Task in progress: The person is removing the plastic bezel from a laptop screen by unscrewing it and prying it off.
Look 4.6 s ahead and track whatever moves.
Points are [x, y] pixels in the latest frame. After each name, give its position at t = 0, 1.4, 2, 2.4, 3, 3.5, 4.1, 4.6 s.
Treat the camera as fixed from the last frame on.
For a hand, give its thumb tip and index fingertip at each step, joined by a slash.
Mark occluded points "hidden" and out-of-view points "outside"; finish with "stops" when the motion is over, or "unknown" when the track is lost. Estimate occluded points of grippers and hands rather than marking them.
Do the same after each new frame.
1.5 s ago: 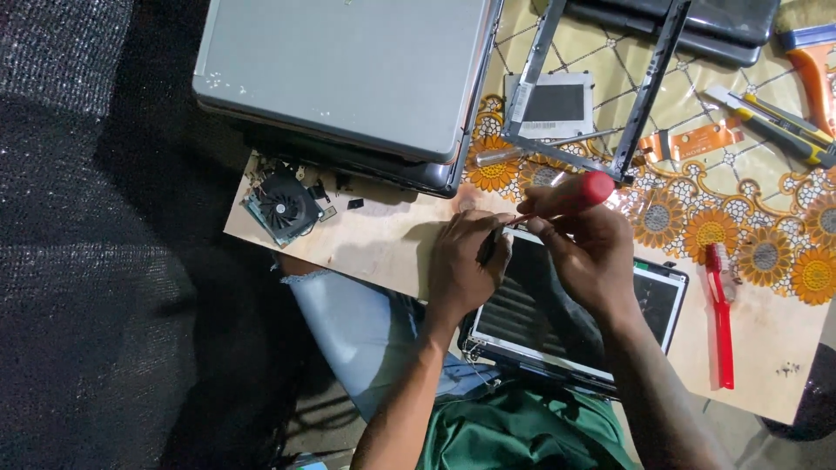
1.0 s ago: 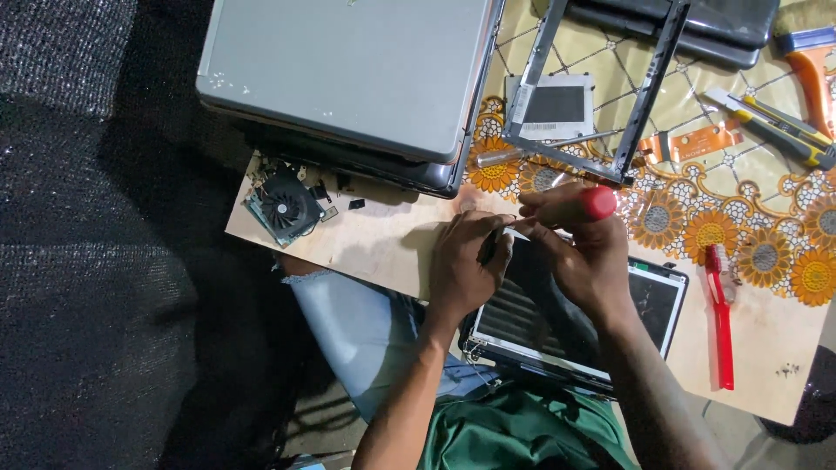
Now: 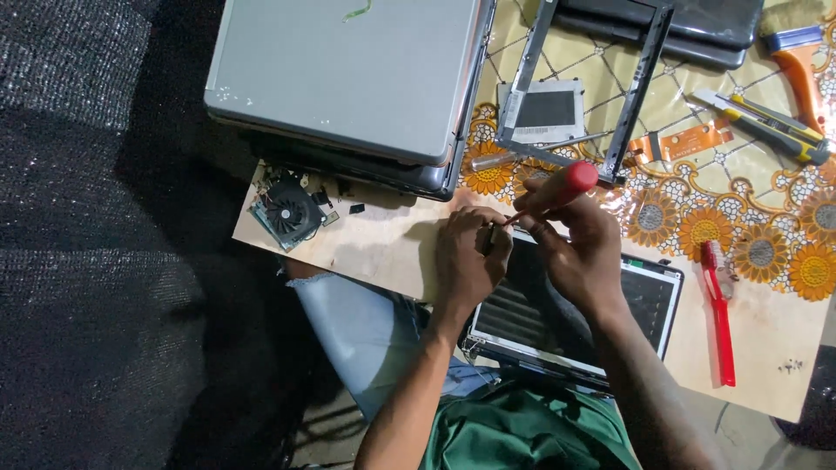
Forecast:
red-handled screwdriver: [549, 197] [545, 191] [554, 185] [539, 187] [560, 197] [602, 223] [790, 318] [825, 344]
left hand: [504, 227]/[505, 225] [501, 226]/[509, 219] [513, 226]/[514, 221] [510, 226]/[510, 223] [511, 229]/[512, 227] [508, 229]/[508, 221] [513, 226]/[508, 220] [441, 225]/[438, 213]
right hand: [524, 221]/[526, 211] [521, 214]/[524, 199] [524, 209]/[532, 187] [524, 208]/[528, 191] [543, 209]/[544, 202] [579, 241]/[584, 213] [738, 342]/[791, 315] [803, 368]/outside

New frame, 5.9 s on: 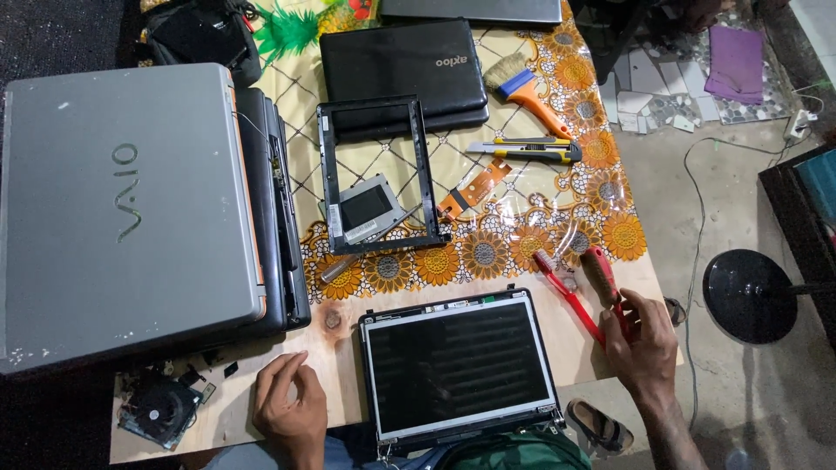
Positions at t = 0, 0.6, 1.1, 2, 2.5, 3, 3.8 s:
left hand: [299, 365]/[305, 355] [301, 367]/[310, 359] [304, 366]/[311, 360] [302, 367]/[306, 360] [305, 366]/[308, 357] [306, 367]/[310, 356] [373, 454]/[371, 432]
right hand: [609, 315]/[624, 292] [608, 315]/[624, 284] [609, 315]/[623, 283] [609, 316]/[621, 282] [607, 319]/[630, 280] [572, 402]/[571, 385] [556, 446]/[552, 423]

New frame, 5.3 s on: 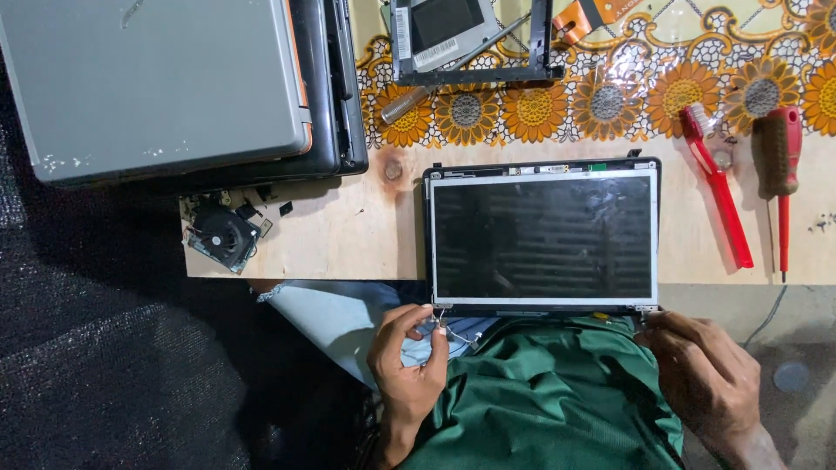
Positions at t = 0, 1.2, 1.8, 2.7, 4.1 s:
left hand: [439, 327]/[430, 308] [433, 273]/[443, 256] [443, 285]/[451, 290] [444, 286]/[463, 272] [439, 280]/[447, 267]
right hand: [649, 339]/[644, 334] [675, 345]/[692, 341] [675, 349]/[688, 347] [663, 351]/[673, 346] [655, 297]/[664, 260]

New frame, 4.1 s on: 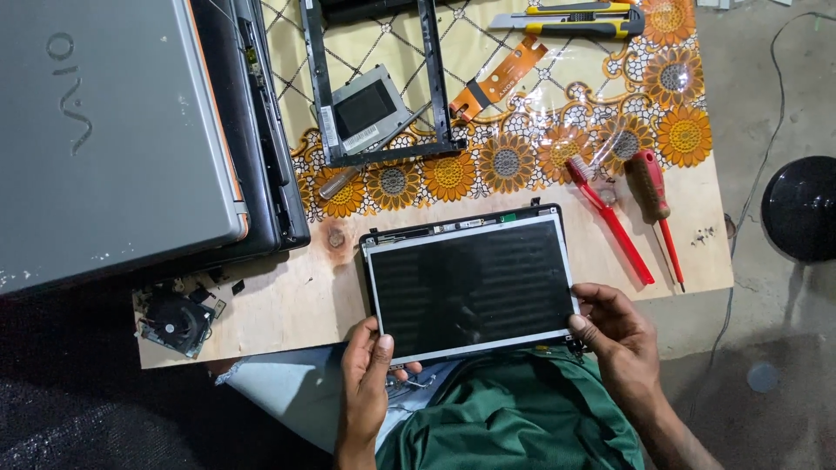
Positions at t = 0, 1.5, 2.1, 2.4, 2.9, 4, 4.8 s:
left hand: [387, 335]/[395, 322] [385, 333]/[391, 328] [397, 345]/[376, 314] [406, 349]/[373, 318] [411, 358]/[377, 322] [407, 363]/[367, 333] [401, 374]/[369, 344]
right hand: [577, 322]/[578, 288] [585, 301]/[574, 275] [573, 307]/[572, 273] [566, 320]/[572, 279] [555, 352]/[567, 292] [557, 363]/[566, 303] [554, 357]/[567, 307]

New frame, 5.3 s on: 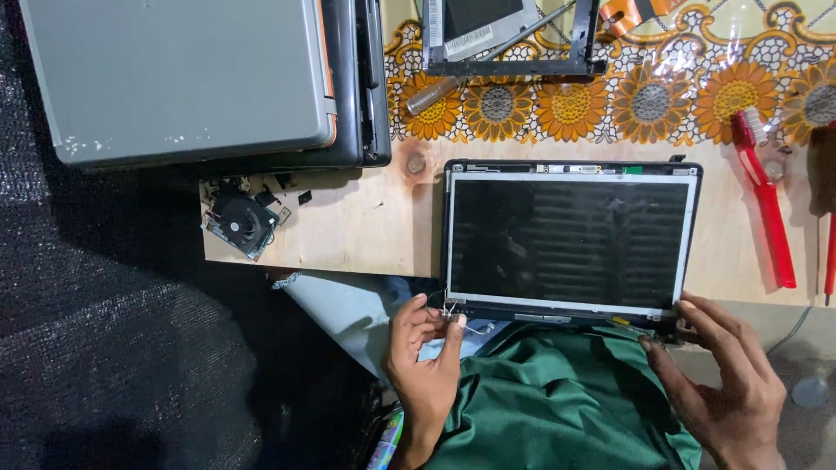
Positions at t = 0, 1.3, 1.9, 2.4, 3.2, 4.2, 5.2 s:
left hand: [461, 322]/[426, 297] [474, 324]/[434, 298] [460, 324]/[441, 305] [441, 322]/[438, 307] [456, 320]/[443, 294] [454, 301]/[445, 285] [451, 299]/[444, 282]
right hand: [651, 346]/[682, 302] [649, 348]/[673, 327] [652, 348]/[673, 327] [651, 345]/[673, 328] [649, 344]/[670, 324] [655, 349]/[671, 318] [656, 343]/[681, 316]

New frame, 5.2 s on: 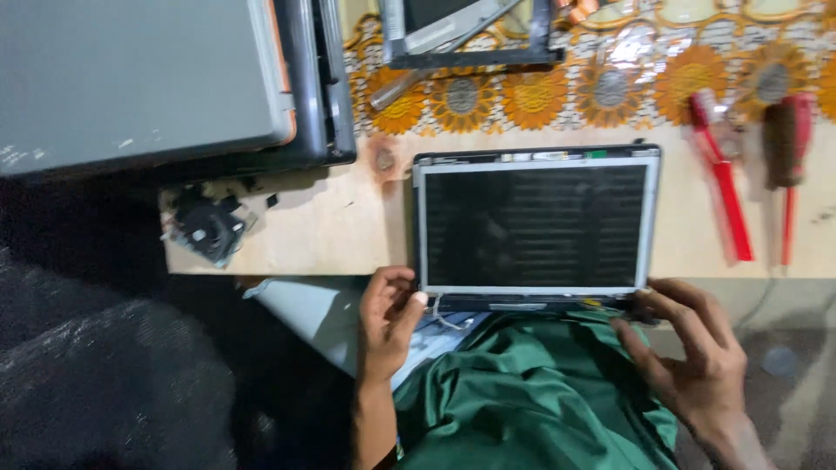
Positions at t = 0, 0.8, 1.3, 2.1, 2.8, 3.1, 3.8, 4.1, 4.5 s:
laptop screen assembly: [534, 228] [519, 226] [514, 227] [518, 229] [529, 227] [531, 230] stops
black plastic screen bezel: [468, 10] [468, 10] [468, 10] [468, 10] [468, 10] [468, 10] outside outside [620, 209]
left hand: [421, 294]/[414, 277] [443, 319]/[417, 277] [439, 315]/[407, 277] [443, 312]/[407, 285] [450, 313]/[419, 282] [456, 313]/[428, 278] [426, 352]/[361, 306] [381, 342]/[345, 305] [352, 334]/[368, 252]
right hand: [621, 323]/[642, 294] [626, 330]/[646, 300] [617, 332]/[634, 305] [619, 330]/[636, 309] [642, 333]/[651, 297] [658, 205]/[666, 192] [491, 51]/[482, 22] outside [800, 248]/[807, 191]

